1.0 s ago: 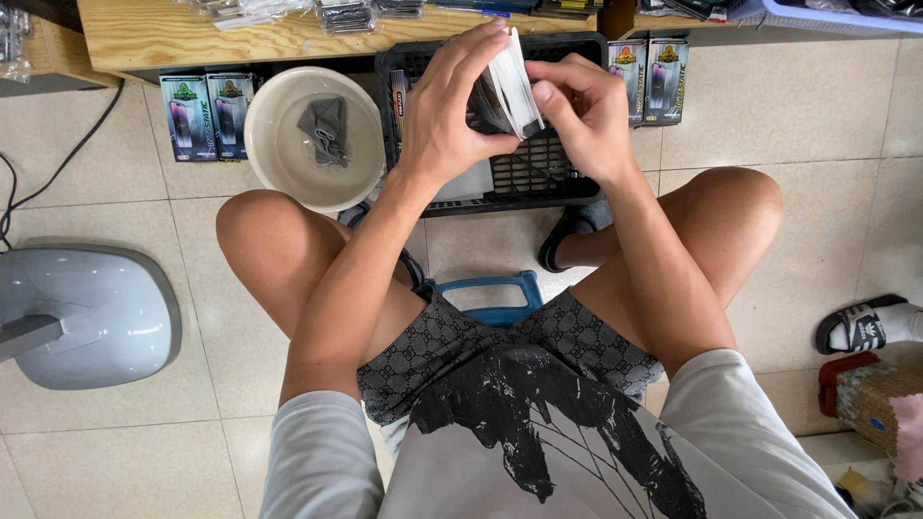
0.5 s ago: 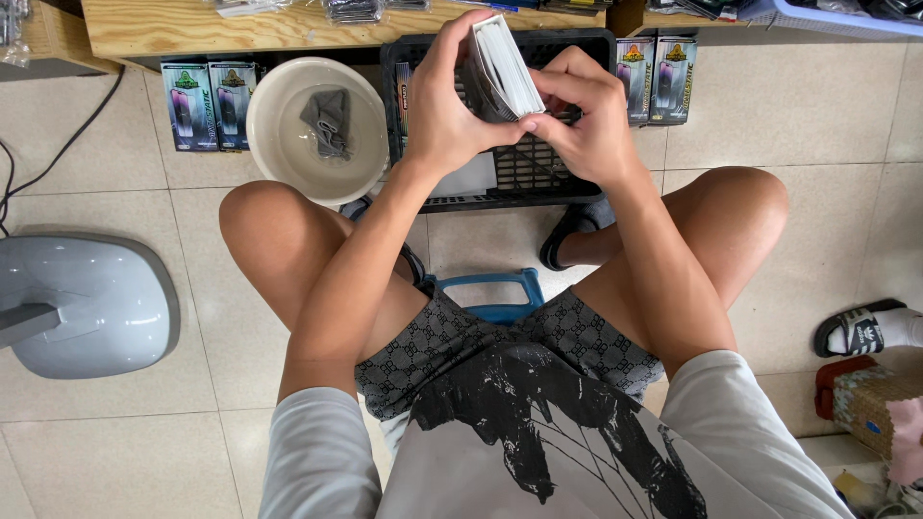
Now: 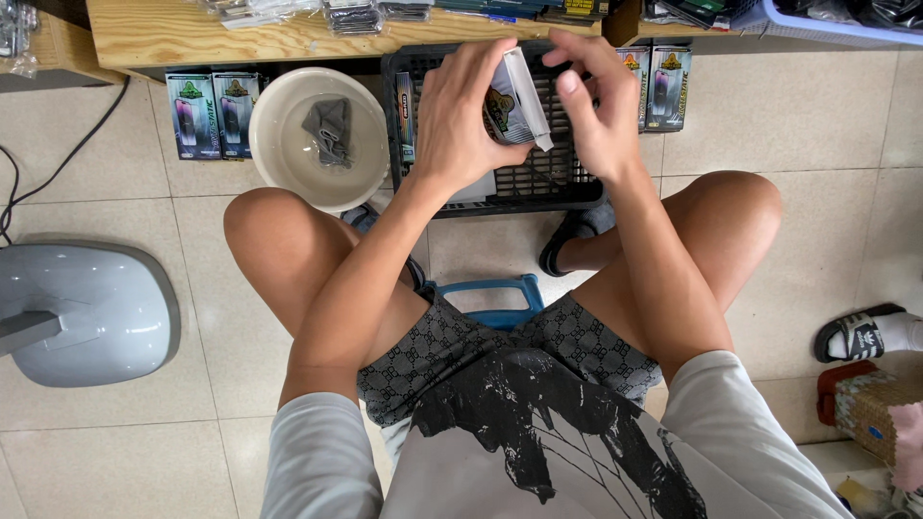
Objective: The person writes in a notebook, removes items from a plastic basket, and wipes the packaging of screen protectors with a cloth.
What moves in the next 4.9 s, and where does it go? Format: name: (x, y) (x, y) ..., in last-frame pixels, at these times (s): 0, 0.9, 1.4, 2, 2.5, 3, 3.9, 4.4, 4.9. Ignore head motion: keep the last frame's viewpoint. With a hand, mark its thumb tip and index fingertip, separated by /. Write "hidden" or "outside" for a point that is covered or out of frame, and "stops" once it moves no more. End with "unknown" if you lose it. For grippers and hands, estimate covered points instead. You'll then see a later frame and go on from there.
printed screen protector box: (506, 107) (498, 39) (353, 17) (436, 43) (475, 132) (534, 120) (524, 133) (514, 147) (514, 147)
stack of white screen protector sleeves: (526, 94) (515, 67) (509, 53) (625, 30) (589, 35) (585, 34) (516, 108) (470, 73) (482, 55)
left hand: (528, 143)/(512, 42) (547, 116)/(521, 47) (386, 49)/outside (376, 20)/(454, 38) (495, 164)/(449, 128) (497, 127)/(539, 93) (517, 124)/(553, 119) (466, 76)/(468, 54) (469, 71)/(463, 39)
right hand: (557, 86)/(546, 37) (571, 51)/(560, 13) (566, 54)/(567, 25) (687, 14)/outside (659, 14)/(667, 6) (649, 13)/(656, 10) (554, 45)/outside (516, 77)/(514, 59) (547, 46)/(559, 24)

